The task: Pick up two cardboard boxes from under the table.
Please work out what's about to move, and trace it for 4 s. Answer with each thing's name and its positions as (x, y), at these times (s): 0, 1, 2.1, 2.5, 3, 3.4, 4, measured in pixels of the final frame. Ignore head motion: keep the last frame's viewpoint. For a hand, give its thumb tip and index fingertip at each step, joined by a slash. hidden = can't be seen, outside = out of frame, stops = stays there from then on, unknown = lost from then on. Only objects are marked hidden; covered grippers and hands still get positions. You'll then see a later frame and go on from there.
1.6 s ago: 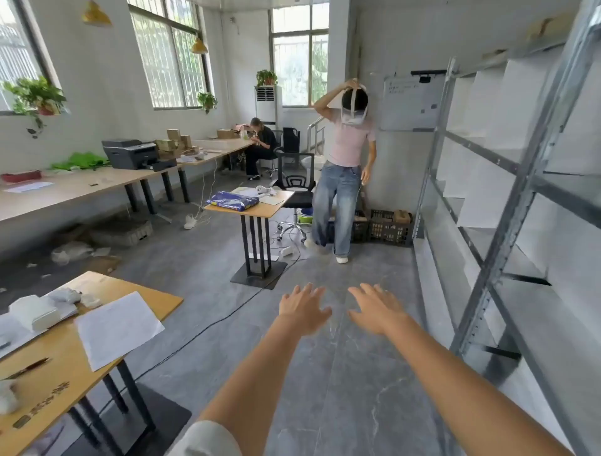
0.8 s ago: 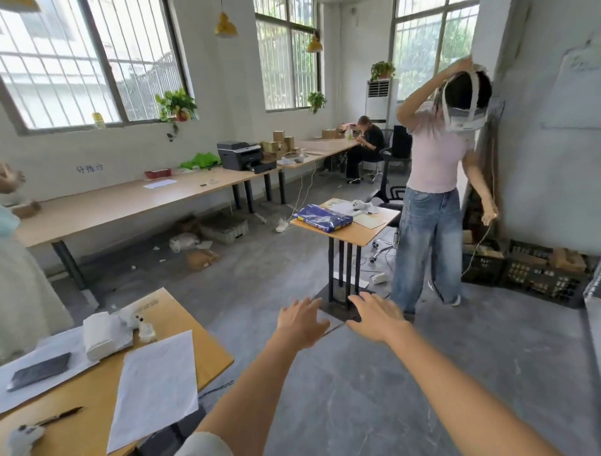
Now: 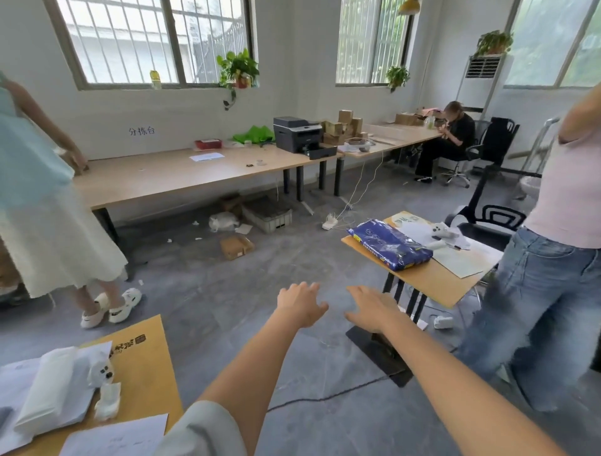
left hand: (325, 302)/(316, 284) (294, 198)/(288, 197) (251, 168)/(246, 168) (241, 170)/(236, 171) (234, 192)/(231, 194) (233, 231)/(228, 232) (230, 244)/(226, 246)
right hand: (344, 310)/(348, 285) (306, 199)/(305, 193) (264, 166)/(260, 164) (251, 167)/(248, 165) (241, 191)/(239, 189) (240, 230)/(240, 228) (236, 241)/(237, 240)

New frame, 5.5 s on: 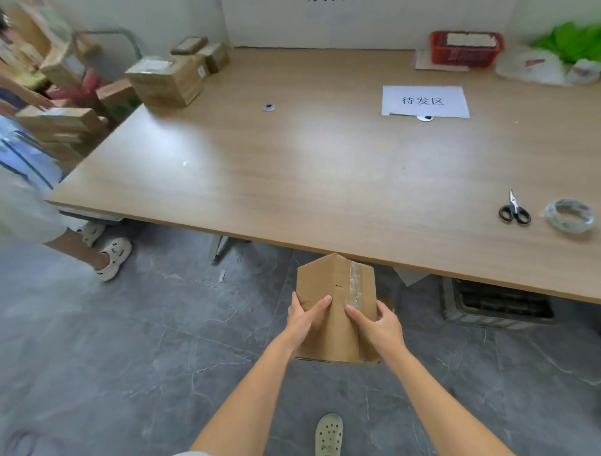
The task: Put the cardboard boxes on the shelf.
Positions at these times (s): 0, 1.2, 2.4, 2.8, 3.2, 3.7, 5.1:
wide cardboard box with pink 泰安 note: (336, 308) outside hidden hidden hidden hidden hidden
left hand: (329, 293)/(294, 290) outside unknown
right hand: (345, 305)/(365, 298) outside unknown

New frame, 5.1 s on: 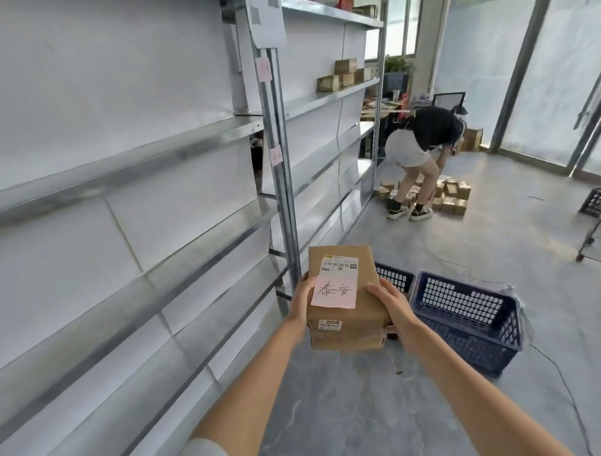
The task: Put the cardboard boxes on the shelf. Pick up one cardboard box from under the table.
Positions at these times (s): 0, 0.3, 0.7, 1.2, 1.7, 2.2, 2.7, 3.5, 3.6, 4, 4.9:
wide cardboard box with pink 泰安 note: (345, 297) (351, 241) (319, 205) (283, 194) (263, 191) (254, 192) (248, 195) (245, 198) (246, 199) (250, 194) hidden
left hand: (319, 281)/(330, 278) (330, 230)/(337, 229) (303, 197)/(304, 199) (266, 188)/(265, 189) (250, 190)/(237, 203) (250, 191)/(230, 206) (241, 198)/(235, 204) (240, 201)/(233, 203) (241, 201)/(233, 205) (244, 209)/(228, 213) (115, 372)/(66, 396)
right hand: (365, 284)/(368, 276) (366, 230)/(367, 226) (329, 192)/(328, 191) (289, 183)/(288, 184) (274, 176)/(270, 184) (262, 183)/(263, 186) (254, 184)/(252, 191) (257, 190)/(253, 196) (260, 190)/(257, 197) (266, 191)/(265, 189) (139, 326)/(107, 319)

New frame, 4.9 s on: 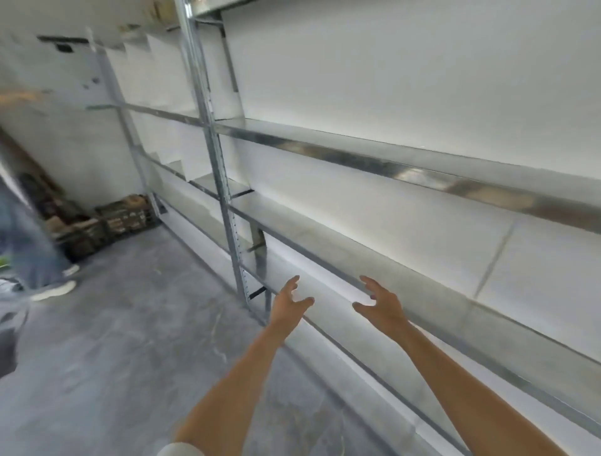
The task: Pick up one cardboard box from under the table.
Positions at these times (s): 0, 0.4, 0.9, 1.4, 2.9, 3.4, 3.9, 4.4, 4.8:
left hand: (311, 299)/(300, 277) (175, 295)/(160, 283) (49, 285)/(24, 280) outside outside outside outside outside outside
right hand: (351, 304)/(359, 278) (207, 284)/(210, 261) (85, 269)/(83, 252) outside outside outside outside outside outside

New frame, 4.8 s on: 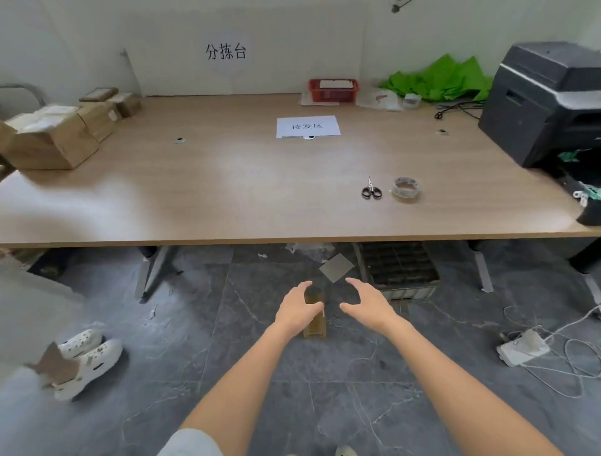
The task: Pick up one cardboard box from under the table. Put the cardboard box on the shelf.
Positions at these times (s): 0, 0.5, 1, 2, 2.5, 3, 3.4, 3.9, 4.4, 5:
narrow cardboard box with pink 济南 note: (316, 318) (316, 318) (314, 316) (307, 298) (274, 284) (193, 299) (23, 364) outside hidden hidden
left hand: (322, 302)/(311, 281) (313, 316)/(305, 303) (309, 325)/(299, 314) (305, 306)/(299, 303) (282, 283)/(266, 290) (171, 304)/(195, 301) outside/(21, 375) outside unknown
right hand: (338, 304)/(344, 277) (328, 316)/(334, 302) (320, 324)/(327, 314) (315, 310)/(321, 295) (275, 298)/(283, 277) (203, 282)/(200, 282) (44, 330)/(52, 327) outside unknown

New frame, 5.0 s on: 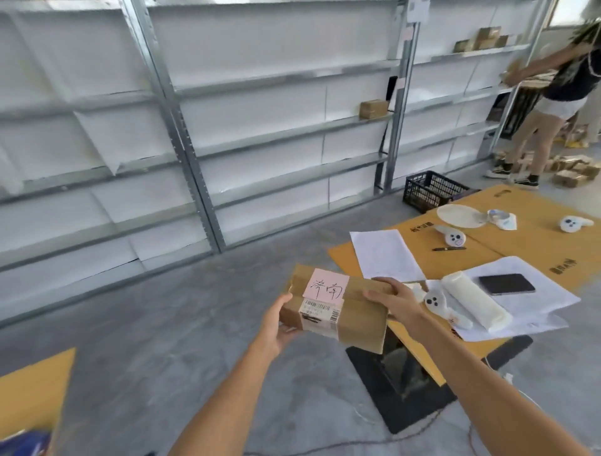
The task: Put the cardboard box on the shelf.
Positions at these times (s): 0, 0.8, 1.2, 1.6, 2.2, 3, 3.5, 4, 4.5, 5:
narrow cardboard box with pink 济南 note: (335, 307) (242, 216) (247, 185) (269, 152) (321, 128) (370, 107) (385, 99) (394, 90) (404, 75) (396, 55)
left hand: (295, 297)/(298, 303) (216, 223)/(215, 219) (227, 185)/(219, 182) (253, 150)/(246, 147) (309, 125)/(306, 122) (359, 105)/(356, 102) (376, 96)/(371, 95) (385, 89)/(380, 87) (397, 74)/(390, 72) (388, 53)/(382, 51)
right hand: (361, 290)/(368, 280) (263, 207)/(266, 203) (266, 180)/(270, 172) (284, 149)/(289, 143) (333, 126)/(340, 121) (381, 104)/(386, 102) (395, 97)/(399, 96) (405, 87)/(407, 86) (413, 72)/(414, 70) (406, 50)/(404, 49)

